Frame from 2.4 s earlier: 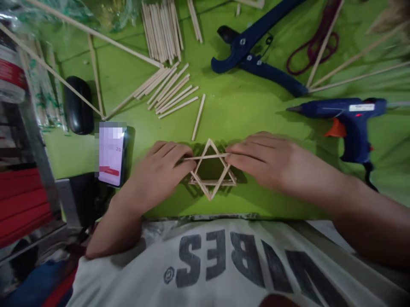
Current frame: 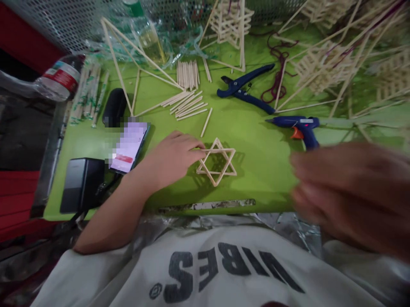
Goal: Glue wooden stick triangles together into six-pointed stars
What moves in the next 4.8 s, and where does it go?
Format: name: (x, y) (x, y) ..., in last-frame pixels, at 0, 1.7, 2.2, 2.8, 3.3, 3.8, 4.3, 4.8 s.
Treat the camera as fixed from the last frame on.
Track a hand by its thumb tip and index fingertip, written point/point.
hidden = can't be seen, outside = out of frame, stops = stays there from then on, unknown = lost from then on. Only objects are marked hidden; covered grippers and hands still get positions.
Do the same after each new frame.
blue hot glue gun: (301, 127) (301, 127) (301, 127) (301, 127) (301, 127) (301, 127) (297, 125) (329, 120)
left hand: (184, 153)/(203, 156) (200, 179)/(212, 140) (203, 172)/(205, 151) (205, 172)/(204, 151) (195, 152)/(200, 161) (195, 153)/(199, 158) (195, 152)/(199, 157) (187, 152)/(201, 159)

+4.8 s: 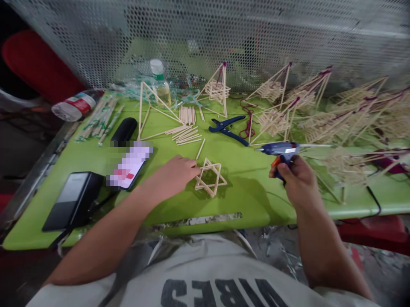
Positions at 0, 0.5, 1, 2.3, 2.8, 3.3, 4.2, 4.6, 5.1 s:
wooden stick six-pointed star: (210, 177) (210, 179) (209, 177) (213, 180) (213, 180) (212, 181) stops
blue hot glue gun: (282, 152) (246, 147) (247, 154) (242, 163) (242, 163) (249, 159) (247, 177) (248, 184) (245, 185)
left hand: (184, 172)/(195, 179) (182, 174)/(193, 179) (191, 179)/(196, 172) (195, 179)/(200, 186) (192, 177)/(198, 187) (193, 184)/(197, 178) (189, 180)/(192, 190) stops
right hand: (273, 160)/(276, 163) (234, 156)/(238, 159) (231, 161)/(240, 167) (229, 172)/(232, 175) (229, 172)/(232, 176) (235, 170)/(235, 168) (239, 192)/(237, 181) (239, 191)/(237, 187) (236, 188)/(239, 188)

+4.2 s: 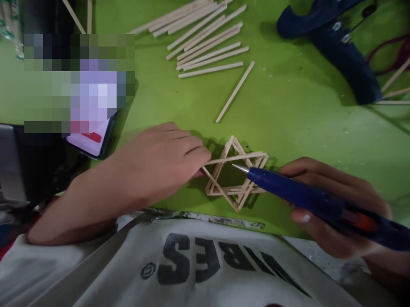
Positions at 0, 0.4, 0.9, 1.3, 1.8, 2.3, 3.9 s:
blue hot glue gun: (324, 209) (314, 220) (306, 217) (303, 212) (303, 213) (300, 213) hidden
left hand: (193, 160)/(199, 169) (193, 155)/(196, 164) (196, 158)/(195, 166) (197, 162)/(195, 170) (200, 162)/(197, 171) (202, 163)/(198, 172) (197, 162)/(194, 174)
right hand: (279, 208)/(289, 201) (279, 204)/(282, 206) (276, 199)/(283, 207) (272, 199)/(284, 205) (272, 198)/(282, 204) (275, 198)/(278, 201) unknown

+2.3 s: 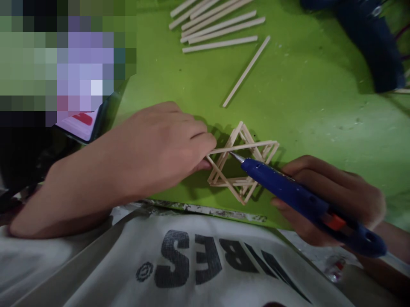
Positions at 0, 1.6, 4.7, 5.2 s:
blue hot glue gun: (309, 206) hidden (352, 205) (352, 203)

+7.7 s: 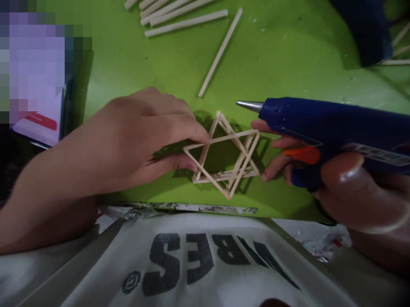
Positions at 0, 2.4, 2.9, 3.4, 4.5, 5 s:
wooden stick six-pointed star: (224, 154) (246, 150) (247, 152) stops
blue hot glue gun: (340, 136) (364, 183) (353, 179) hidden (339, 187) (335, 185)
left hand: (212, 162)/(206, 146) (194, 149)/(204, 159) (196, 152)/(204, 162) (198, 158)/(203, 166) (199, 163)/(204, 174) (205, 163)/(202, 170)
right hand: (323, 161)/(280, 145) (314, 190)/(312, 184) (311, 189)/(313, 192) unknown

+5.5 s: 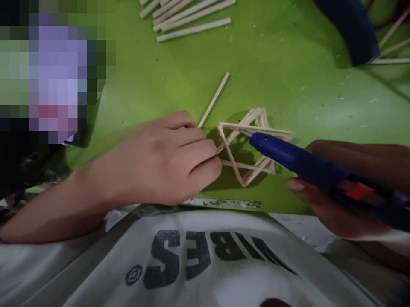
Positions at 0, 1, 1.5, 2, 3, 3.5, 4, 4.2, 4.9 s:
wooden stick six-pointed star: (249, 147) (249, 146) (245, 137) (237, 131) (240, 140) (242, 142) stops
blue hot glue gun: (337, 175) (341, 176) (395, 158) (387, 159) (371, 160) (351, 154) (350, 156) (347, 153) hidden
left hand: (210, 155)/(207, 165) (203, 154)/(206, 164) (199, 144)/(202, 154) (202, 151)/(199, 162) (215, 168)/(239, 89) (231, 182)/(245, 97) (228, 178)/(239, 103) (229, 178)/(237, 105) (241, 197)/(244, 102)

